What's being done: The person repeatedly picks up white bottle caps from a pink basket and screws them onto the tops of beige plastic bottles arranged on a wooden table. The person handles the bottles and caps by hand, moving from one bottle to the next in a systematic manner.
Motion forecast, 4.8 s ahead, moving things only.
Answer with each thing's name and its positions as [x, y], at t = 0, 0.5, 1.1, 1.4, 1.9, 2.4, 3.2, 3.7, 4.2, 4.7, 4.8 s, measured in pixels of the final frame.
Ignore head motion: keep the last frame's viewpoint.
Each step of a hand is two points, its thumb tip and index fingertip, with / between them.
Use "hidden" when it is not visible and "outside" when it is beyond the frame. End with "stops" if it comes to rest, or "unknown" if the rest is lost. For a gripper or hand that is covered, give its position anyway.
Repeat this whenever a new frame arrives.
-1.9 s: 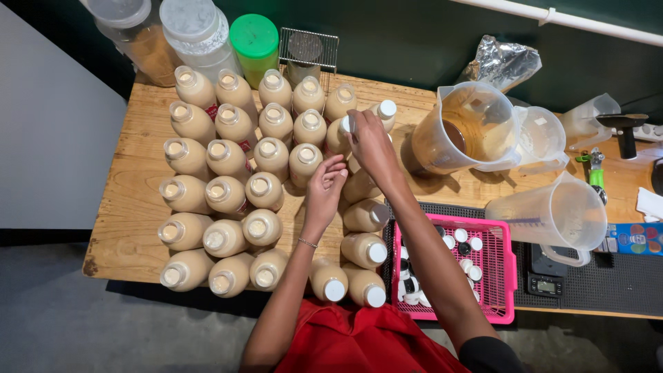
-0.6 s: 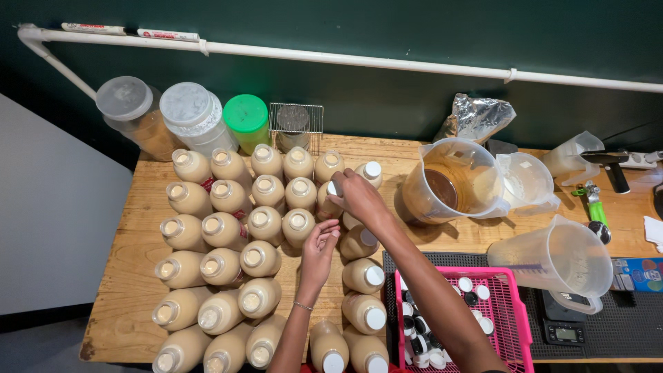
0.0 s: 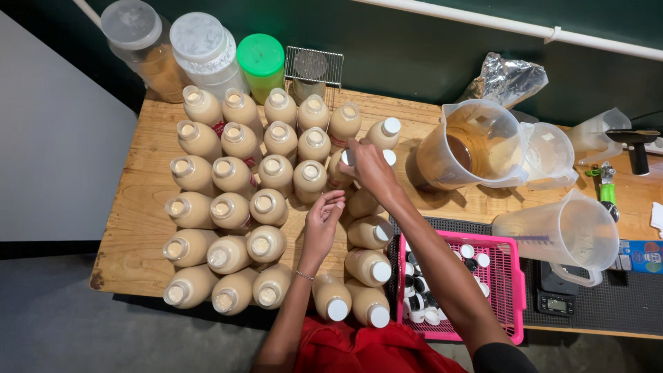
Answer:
beige plastic bottle: [340, 169] [335, 203] [332, 245] stops
white bottle cap: [347, 157] [341, 198] [336, 243] [336, 245] [335, 242] [334, 243] hidden hidden hidden hidden hidden
left hand: [342, 204]/[342, 192] [339, 231]/[328, 211] [328, 264]/[337, 225] [343, 262]/[343, 228] [341, 262]/[341, 229] [339, 262]/[341, 229] [351, 258]/[334, 225] [348, 262]/[338, 227] stops
right hand: [339, 168]/[348, 154] [332, 209]/[340, 194] [326, 253]/[335, 238] [344, 263]/[333, 237] [344, 246]/[347, 247] [336, 256]/[337, 235] [321, 243]/[330, 229] [325, 245]/[326, 227] [323, 249]/[334, 235] [327, 244]/[330, 233] [328, 246]/[333, 235]

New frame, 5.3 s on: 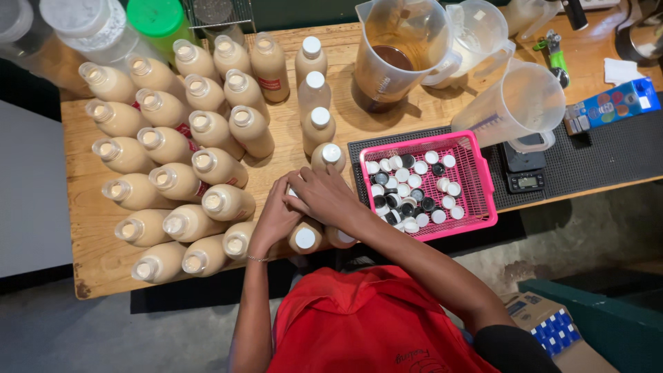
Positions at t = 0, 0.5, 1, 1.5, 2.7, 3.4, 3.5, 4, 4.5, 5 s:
beige plastic bottle: [269, 68] [269, 68] [269, 68] [269, 68] [269, 68] [269, 68] [269, 68] [265, 62] [264, 63] [275, 84]
white bottle cap: hidden hidden hidden [396, 182] [285, 134] [263, 38] [261, 37] [257, 37] [258, 40] [269, 64]
left hand: [316, 204]/[299, 171] [395, 191]/[397, 161] [381, 199]/[384, 186] [381, 190]/[382, 180] [250, 156]/[233, 136] [275, 80]/[254, 59] [277, 78]/[253, 58] [279, 72]/[249, 58] [278, 78]/[249, 65] [276, 99]/[249, 83]
right hand: [286, 194]/[293, 180] [395, 184]/[394, 172] [407, 184]/[410, 182] [397, 186]/[402, 185] [280, 150]/[284, 121] [262, 55]/[259, 25] [262, 54]/[257, 26] [260, 47]/[248, 33] [257, 51]/[255, 35] [261, 78]/[272, 61]

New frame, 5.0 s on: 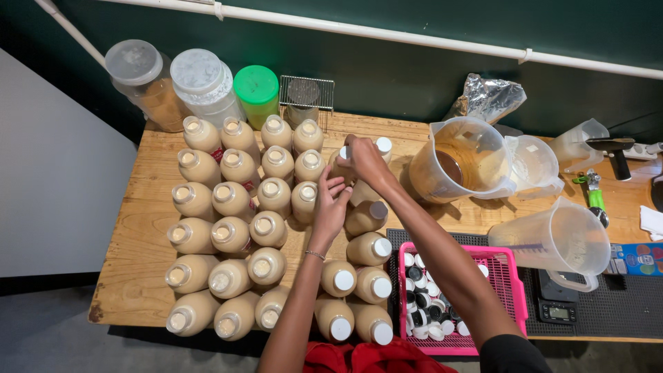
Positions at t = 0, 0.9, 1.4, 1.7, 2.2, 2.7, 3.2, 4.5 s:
beige plastic bottle: [341, 166] [336, 227] stops
white bottle cap: [345, 152] [340, 223] stops
left hand: [350, 190]/[327, 168] [334, 248]/[336, 212] [339, 244]/[336, 211] [340, 242]/[337, 212] [336, 246]/[338, 213] [341, 236]/[338, 210] [347, 241]/[340, 213] [447, 282]/[449, 262]
right hand: [335, 163]/[347, 150] [330, 237]/[339, 219] [345, 240]/[336, 225] [345, 241]/[347, 226] [341, 226]/[348, 224] [343, 229]/[345, 224] [337, 236]/[346, 218] [453, 271]/[454, 270]

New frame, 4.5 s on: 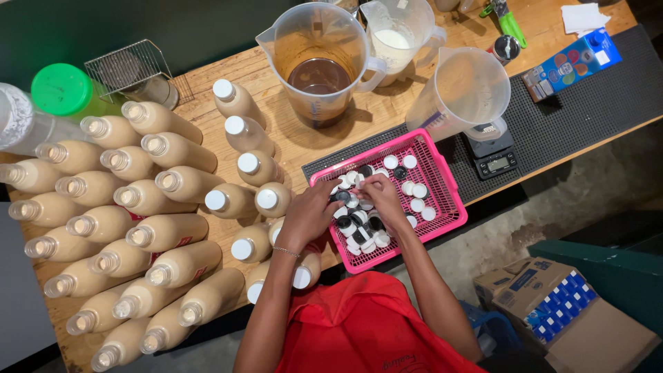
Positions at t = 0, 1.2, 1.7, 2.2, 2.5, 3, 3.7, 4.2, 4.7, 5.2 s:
beige plastic bottle: [190, 184] [184, 185] [193, 181] [192, 183] [192, 185] [189, 188] [193, 182] [210, 171] [208, 173] [215, 179]
white bottle cap: [359, 183] [147, 185] [151, 187] [162, 181] [163, 182] [161, 185] [175, 175] [196, 165] [193, 168] [202, 176]
left hand: [342, 203]/[342, 181] [169, 206]/[138, 192] [179, 197]/[151, 182] [182, 203]/[151, 181] [178, 198]/[151, 182] [175, 202]/[146, 184] [188, 198]/[156, 176] [200, 182]/[184, 156] [204, 184]/[188, 159] [213, 192]/[197, 168]
right hand: [359, 184]/[363, 181] [148, 194]/[125, 178] [157, 195]/[136, 188] [171, 188]/[164, 176] [169, 184]/[170, 178] [170, 196]/[161, 183] [172, 186]/[168, 171] [189, 178]/[190, 160] [190, 179]/[193, 167] [200, 186]/[199, 174]

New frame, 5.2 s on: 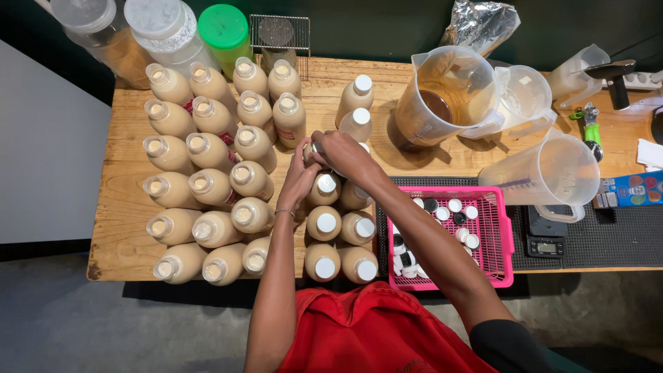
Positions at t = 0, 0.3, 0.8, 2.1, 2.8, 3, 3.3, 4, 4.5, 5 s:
white bottle cap: hidden hidden hidden hidden [433, 211] [438, 205] [426, 195] [305, 107] [285, 102] [287, 100]
left hand: [322, 164]/[311, 138] [323, 164]/[313, 139] [323, 164]/[317, 135] [403, 172]/[404, 148] [414, 224]/[415, 214] [426, 217]/[432, 203] [428, 206]/[433, 182] [290, 127]/[275, 109] [292, 117]/[275, 99] [290, 119]/[278, 95]
right hand: [316, 155]/[316, 144] [316, 155]/[316, 143] [319, 155]/[325, 148] [418, 204]/[418, 193] [425, 208]/[429, 207] [440, 210]/[442, 206] [430, 198]/[427, 183] [300, 118]/[304, 94] [293, 107]/[272, 95] [297, 110]/[287, 95]

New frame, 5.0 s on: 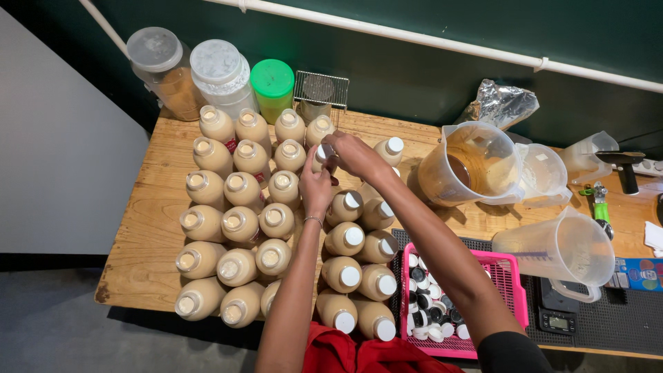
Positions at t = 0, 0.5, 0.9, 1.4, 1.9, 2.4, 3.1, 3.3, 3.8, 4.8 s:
beige plastic bottle: [319, 163] [318, 163] [319, 164] [343, 172] [348, 171] [347, 173] [346, 174] [347, 174] stops
white bottle cap: [324, 151] [322, 152] [324, 153] [351, 165] [359, 166] stops
left hand: [326, 170]/[317, 146] [326, 171]/[316, 144] [329, 176]/[316, 148] [349, 183]/[348, 156] [352, 177]/[356, 157] [362, 184]/[358, 161] [357, 187]/[360, 164] [357, 185]/[359, 165] [355, 183]/[358, 161] [357, 184]/[360, 157]
right hand: [332, 161]/[324, 147] [330, 159]/[330, 147] [319, 164]/[320, 150] [344, 174]/[351, 160] [352, 175]/[357, 162] [357, 169]/[361, 161] [354, 171]/[367, 165] [350, 178]/[360, 166] [354, 169]/[363, 167] [356, 174]/[362, 166]

